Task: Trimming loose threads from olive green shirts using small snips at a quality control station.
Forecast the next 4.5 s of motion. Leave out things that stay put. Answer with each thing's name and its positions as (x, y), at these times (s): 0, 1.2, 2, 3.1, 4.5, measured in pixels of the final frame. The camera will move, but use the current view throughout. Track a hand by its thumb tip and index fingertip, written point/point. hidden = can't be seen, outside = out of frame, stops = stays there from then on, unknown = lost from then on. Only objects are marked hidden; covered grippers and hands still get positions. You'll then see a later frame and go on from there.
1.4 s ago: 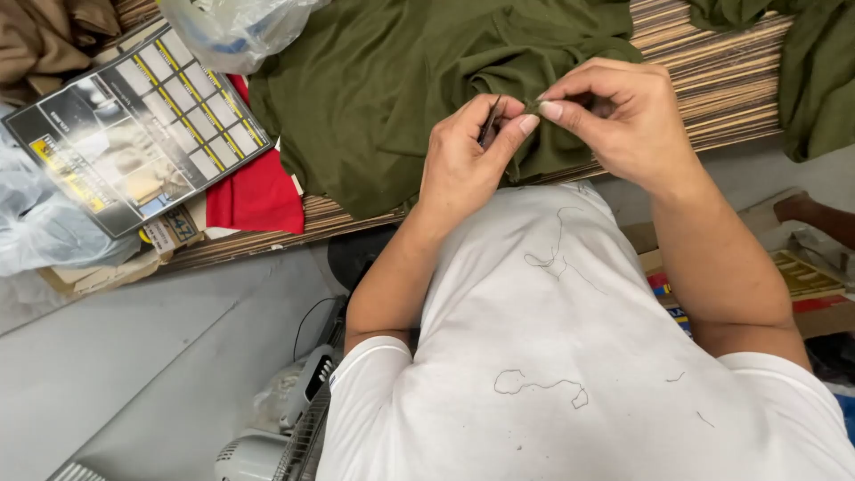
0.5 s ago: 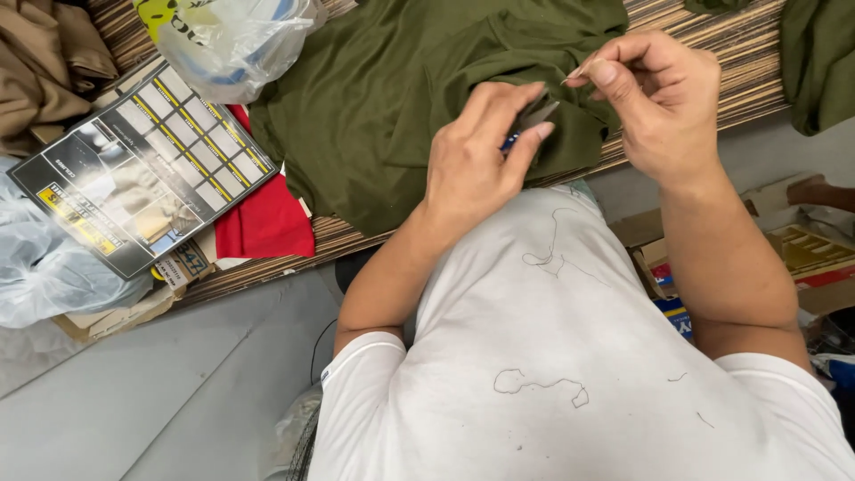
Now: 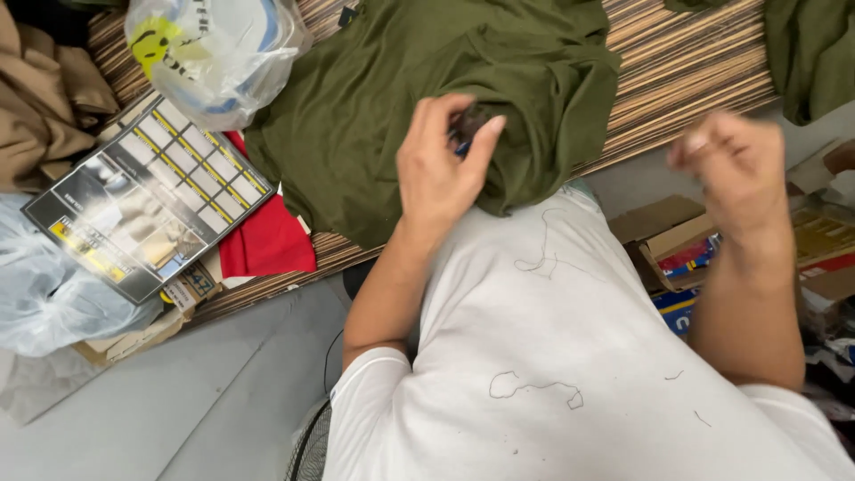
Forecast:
blue-handled thread snips: (464, 128) (340, 148) stops
olive green shirt: (488, 94) (509, 156) (463, 110) (511, 138) (490, 139)
left hand: (496, 121)/(471, 104) (365, 199)/(381, 170) (384, 80)/(383, 59) (488, 135)/(439, 155) (512, 191)/(501, 119)
right hand: (690, 136)/(678, 166) (653, 162)/(671, 191) (523, 87)/(537, 32) (554, 130)/(550, 129) (528, 136)/(523, 133)

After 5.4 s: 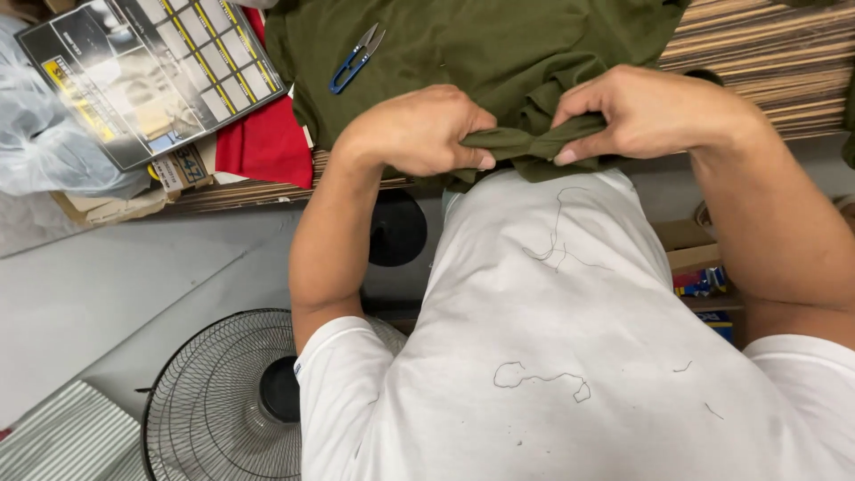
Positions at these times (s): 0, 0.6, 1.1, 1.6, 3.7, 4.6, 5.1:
olive green shirt: (528, 100) (535, 88) (553, 91) (551, 90) (693, 127) (568, 59) (520, 34)
left hand: (491, 164)/(449, 142) (502, 154)/(489, 129) (550, 171)/(535, 169) (557, 191)/(539, 169) (642, 143)/(660, 109) outside/(368, 4) (537, 148)/(513, 155)
right hand: (560, 165)/(554, 148) (557, 153)/(550, 147) (569, 168)/(564, 161) (589, 178)/(565, 163) outside unknown

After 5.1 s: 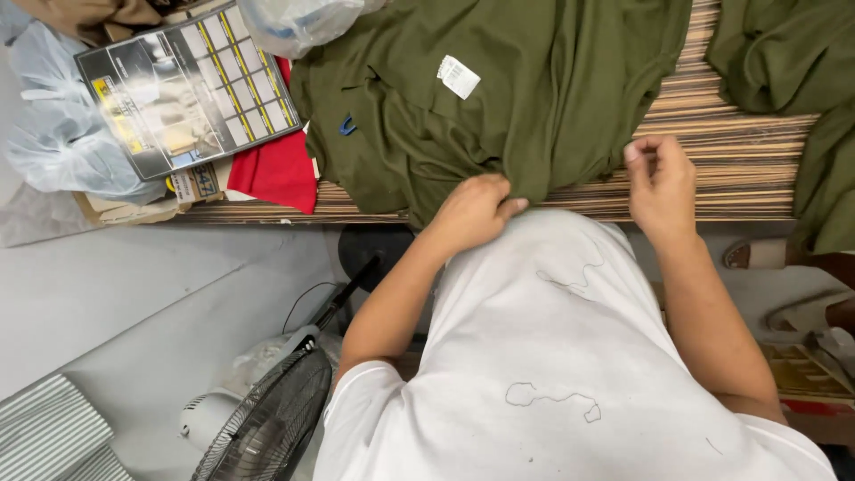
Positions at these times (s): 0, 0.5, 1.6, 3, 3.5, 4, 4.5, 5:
blue-handled thread snips: (347, 124) hidden (300, 168) (549, 149) (479, 165) (426, 148) (469, 155) (504, 167)
olive green shirt: (514, 100) (480, 150) (375, 126) stops
olive green shirt: hidden hidden hidden hidden (576, 81) (527, 111) stops
left hand: (520, 201)/(499, 204) (293, 203)/(269, 161) (309, 166)/(301, 165) (563, 149)/(544, 142) (499, 159)/(493, 152) (451, 147)/(454, 144) (499, 158)/(484, 134) (500, 176)/(498, 125)
right hand: (627, 153)/(633, 146) (783, 149)/(777, 136) (595, 120)/(608, 118) (715, 63)/(741, 18) (624, 142)/(640, 138) (568, 158)/(576, 155) (546, 160)/(543, 152) (563, 140)/(553, 138)

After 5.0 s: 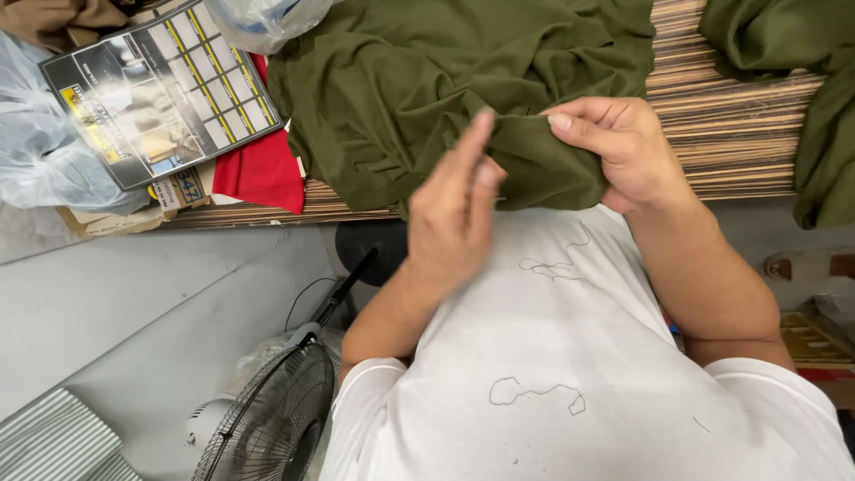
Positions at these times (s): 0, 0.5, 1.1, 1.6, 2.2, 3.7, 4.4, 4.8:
blue-handled thread snips: (492, 159) (528, 172) (531, 172) (525, 175) (514, 182) (508, 144) (522, 156) (483, 170)
left hand: (489, 168)/(483, 113) (542, 186)/(519, 136) (542, 185)/(521, 135) (544, 182)/(516, 133) (536, 184)/(509, 135) (528, 144)/(529, 120) (502, 147)/(556, 127) (506, 171)/(504, 175)
right hand: (555, 123)/(544, 121) (557, 136)/(535, 132) (553, 141)/(531, 138) (549, 154)/(530, 151) (540, 162)/(535, 160) (544, 146)/(550, 147) (550, 152)/(541, 144) (535, 170)/(538, 156)

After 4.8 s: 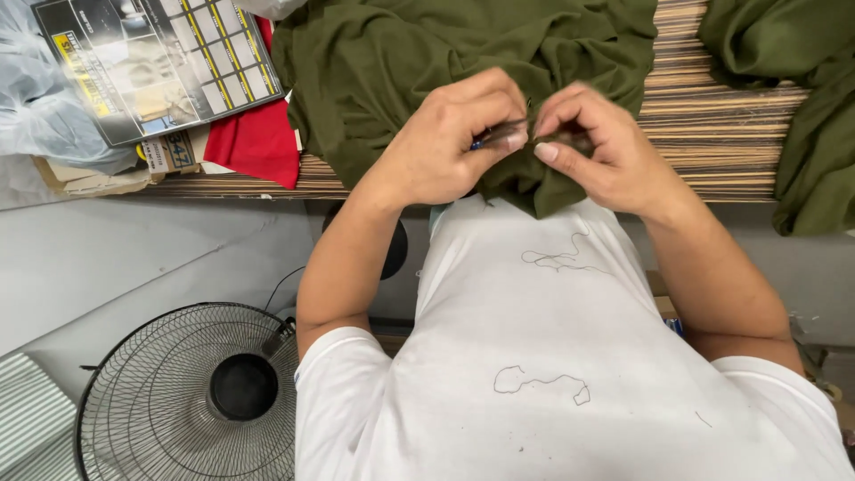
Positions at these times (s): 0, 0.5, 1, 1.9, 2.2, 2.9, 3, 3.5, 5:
blue-handled thread snips: (494, 135) (429, 121) (450, 106) (438, 113) (398, 79) (387, 68) (373, 56) (391, 54) (476, 144)
olive green shirt: (508, 60) (521, 81) (517, 80) (480, 55) (481, 55) (481, 58) (480, 53) (478, 59) (489, 57)
left hand: (516, 137)/(515, 141) (464, 107)/(460, 120) (486, 92)/(490, 101) (484, 106)/(429, 120) (446, 68)/(416, 99) (398, 25)/(406, 77) (387, 12)/(394, 69) (417, 34)/(427, 80) (453, 124)/(479, 119)
right hand: (541, 147)/(545, 134) (566, 151)/(582, 153) (564, 149)/(591, 145) (542, 135)/(542, 122) (522, 123)/(528, 130) (518, 137)/(520, 125) (530, 139)/(541, 130) (500, 148)/(516, 150) (524, 133)/(525, 142)

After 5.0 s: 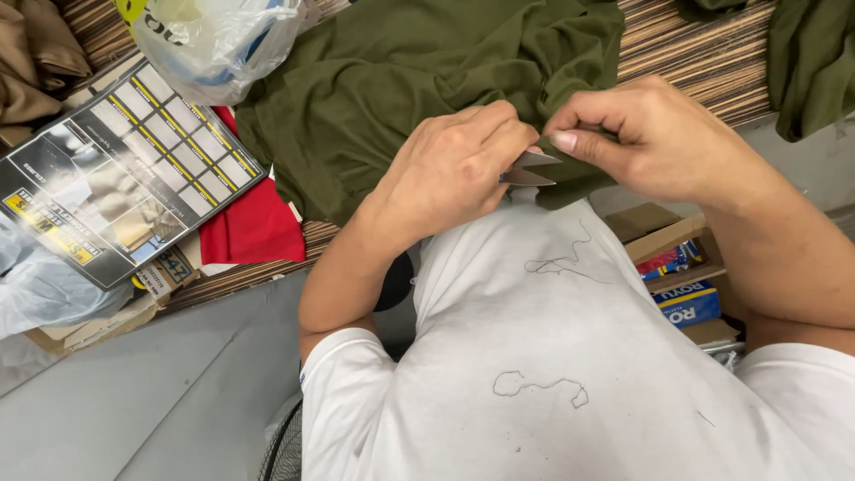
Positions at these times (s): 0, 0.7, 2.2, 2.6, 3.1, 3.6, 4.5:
blue-handled thread snips: (518, 168) (462, 108) (446, 116) (436, 124) (456, 103) (496, 124) (507, 153)
olive green shirt: (501, 77) (512, 74) (521, 67) (512, 77) (524, 75) (508, 64) (514, 64)
left hand: (484, 155)/(517, 144) (505, 109)/(491, 146) (461, 89)/(453, 117) (457, 98)/(445, 126) (511, 103)/(473, 116) (555, 121)/(501, 126) (563, 132)/(512, 155)
right hand: (558, 140)/(560, 147) (552, 117)/(562, 125) (591, 104)/(580, 93) (594, 102)/(596, 103) (587, 104)/(577, 101) (594, 109)/(578, 115) (592, 87)/(579, 97)

